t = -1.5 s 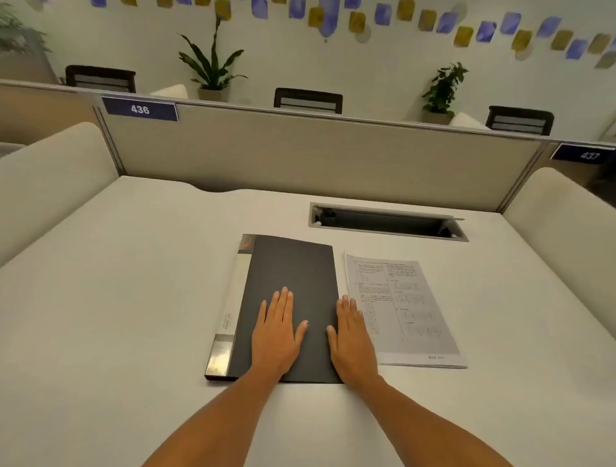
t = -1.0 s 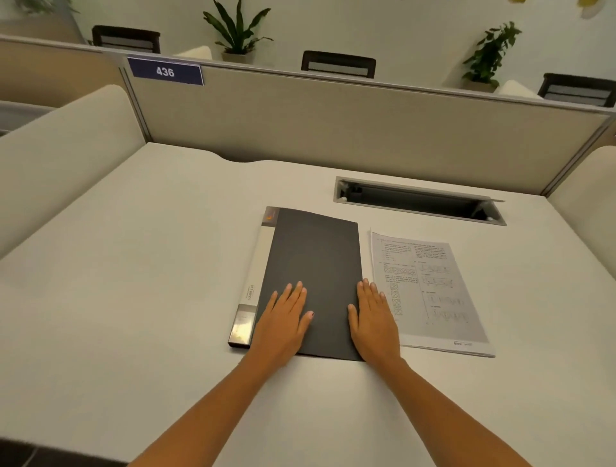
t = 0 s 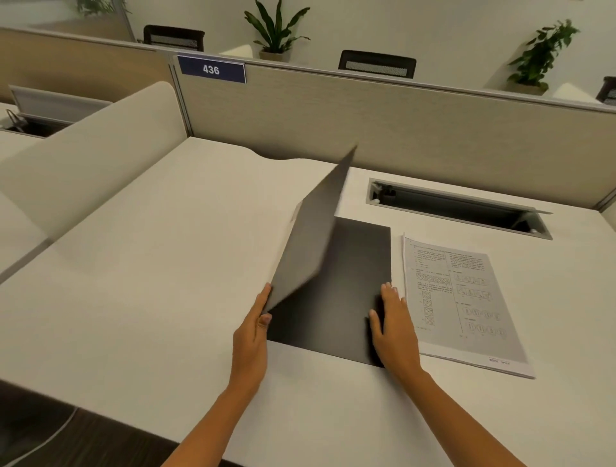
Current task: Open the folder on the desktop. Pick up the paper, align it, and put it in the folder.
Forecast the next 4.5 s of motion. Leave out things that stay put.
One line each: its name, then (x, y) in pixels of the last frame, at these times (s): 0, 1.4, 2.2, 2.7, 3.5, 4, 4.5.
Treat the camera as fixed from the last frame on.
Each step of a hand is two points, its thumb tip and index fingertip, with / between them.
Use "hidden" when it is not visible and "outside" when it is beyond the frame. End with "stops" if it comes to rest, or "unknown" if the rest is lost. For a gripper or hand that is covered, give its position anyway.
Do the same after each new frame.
dark gray folder with metal clip: (325, 274) (275, 277) stops
left hand: (266, 311)/(262, 288) (270, 268)/(271, 261) (283, 276)/(255, 246) (283, 279)/(253, 244) (285, 273)/(255, 243) (283, 259)/(256, 243) (283, 253)/(282, 248)
right hand: (370, 309)/(385, 284) (325, 283)/(335, 261) (315, 275)/(325, 254) stops

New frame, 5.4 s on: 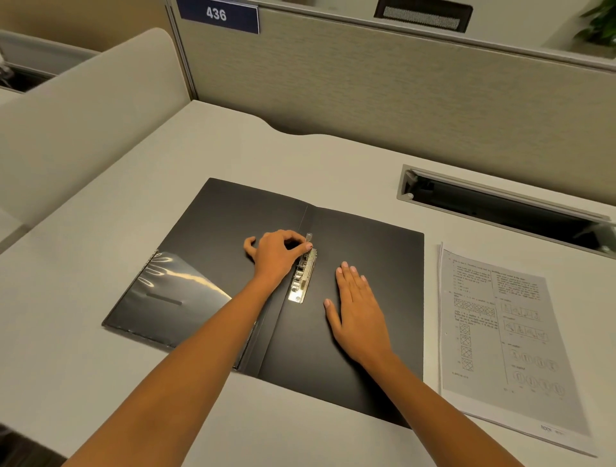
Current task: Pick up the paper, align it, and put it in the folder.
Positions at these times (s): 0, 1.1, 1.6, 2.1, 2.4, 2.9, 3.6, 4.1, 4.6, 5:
dark gray folder with metal clip: (287, 287) (286, 313) stops
stack of printed paper: (505, 342) (505, 342) (492, 336) (504, 344) (519, 340) (522, 341) (447, 262) (440, 293) (436, 287) (417, 273)
left hand: (310, 239)/(305, 241) (431, 351)/(440, 336) (446, 372)/(450, 334) (445, 371)/(450, 334) (444, 365)/(446, 329) (423, 313)/(427, 312) (367, 261)/(371, 250) (361, 290)/(376, 287) (355, 312)/(356, 294) (341, 302)/(348, 305)
right hand: (327, 297)/(341, 265) (531, 394)/(571, 386) (548, 371)/(594, 397) (585, 381)/(590, 364) (605, 368)/(610, 345) (585, 319)/(590, 298) (512, 326)/(520, 319) (484, 351)/(486, 345) (458, 367)/(453, 360) (459, 364)/(452, 355)

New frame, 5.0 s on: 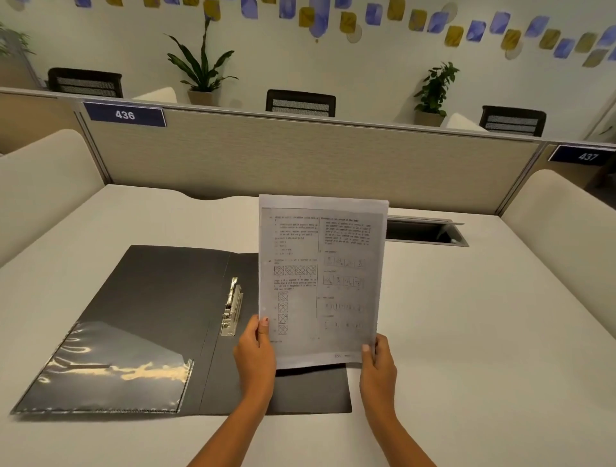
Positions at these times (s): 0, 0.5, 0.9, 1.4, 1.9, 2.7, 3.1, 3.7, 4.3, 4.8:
stack of printed paper: (321, 281) (307, 248) (322, 270) (323, 298) (321, 300) (306, 269) (314, 263) (324, 271) (304, 306) (283, 317)
left hand: (264, 318)/(271, 319) (278, 316)/(288, 309) (228, 272)/(218, 255) (239, 301)/(250, 297) (235, 301)/(239, 295) (249, 196)/(261, 201) (251, 243)/(241, 232) (266, 307)/(273, 303) (252, 338)/(257, 346) (229, 352)/(234, 360)
right hand: (366, 343)/(359, 337) (350, 322)/(352, 308) (398, 294)/(393, 286) (387, 318)/(386, 309) (383, 328)/(383, 322) (364, 263)/(356, 262) (383, 262)/(377, 255) (365, 323)/(360, 318) (356, 347)/(354, 339) (336, 356)/(333, 347)

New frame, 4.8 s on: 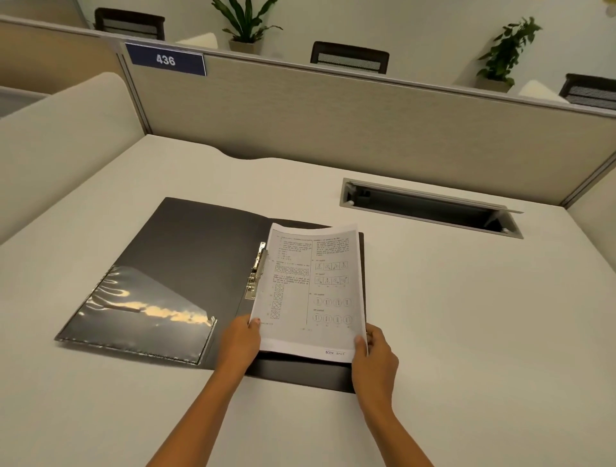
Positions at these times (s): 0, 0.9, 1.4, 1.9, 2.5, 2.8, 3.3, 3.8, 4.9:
left hand: (254, 316)/(258, 324) (243, 329)/(242, 334) (240, 336)/(238, 339) (240, 333)/(234, 342) (246, 354)/(238, 311) (246, 361)/(235, 307) (248, 358)/(236, 307) stops
right hand: (361, 336)/(359, 326) (356, 345)/(360, 322) (353, 353)/(359, 328) (352, 352)/(357, 325) (372, 285)/(372, 267) (362, 251)/(367, 238) (359, 251)/(362, 237) (358, 256)/(362, 239) (362, 278)/(364, 264)

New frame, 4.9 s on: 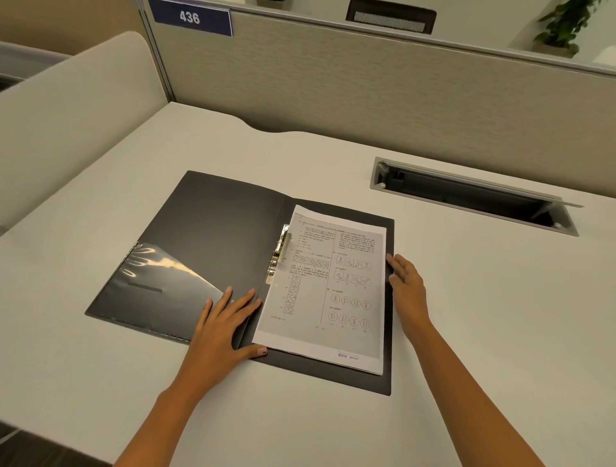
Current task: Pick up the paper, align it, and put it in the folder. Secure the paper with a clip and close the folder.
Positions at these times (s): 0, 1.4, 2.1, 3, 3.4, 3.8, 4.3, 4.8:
left hand: (268, 344)/(257, 292) (263, 314)/(256, 289) (272, 225)/(276, 224) (269, 260)/(266, 266) (269, 267)/(264, 275) (271, 269)/(264, 276) (271, 270)/(264, 278) (272, 272)/(263, 282)
right hand: (390, 270)/(394, 255) (310, 266)/(325, 241) stops

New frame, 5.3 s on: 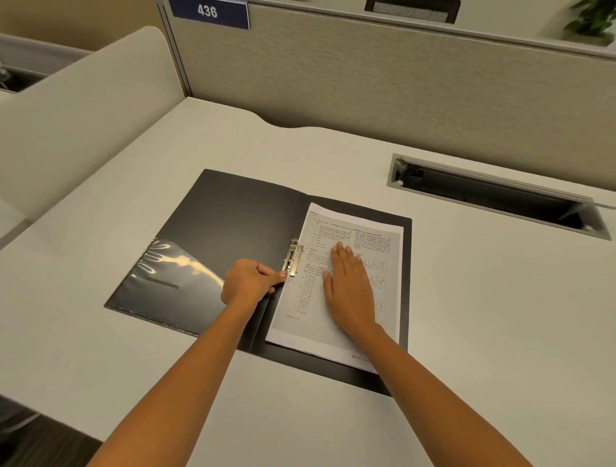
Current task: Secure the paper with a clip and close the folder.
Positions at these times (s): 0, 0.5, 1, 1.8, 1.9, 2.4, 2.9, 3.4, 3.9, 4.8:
dark gray folder with metal clip: (276, 269) (276, 269) (276, 269) (274, 261) (286, 261) (345, 275) (344, 283) (345, 284) (344, 283) (345, 165)
left hand: (286, 268)/(277, 280) (284, 268)/(276, 279) (225, 314)/(179, 312) (234, 334)/(198, 308) (238, 339)/(216, 308) (258, 356)/(280, 324) (269, 357)/(288, 341) (285, 338)/(275, 309) (282, 325)/(264, 301) (279, 192)/(282, 179)
right hand: (325, 270)/(337, 245) (338, 344)/(344, 309) (338, 345)/(342, 311) (340, 351)/(342, 317) (343, 360)/(342, 326) (387, 399)/(375, 365) (443, 385)/(427, 369) (406, 365)/(411, 390) (404, 359)/(411, 348) (387, 219)/(401, 203)

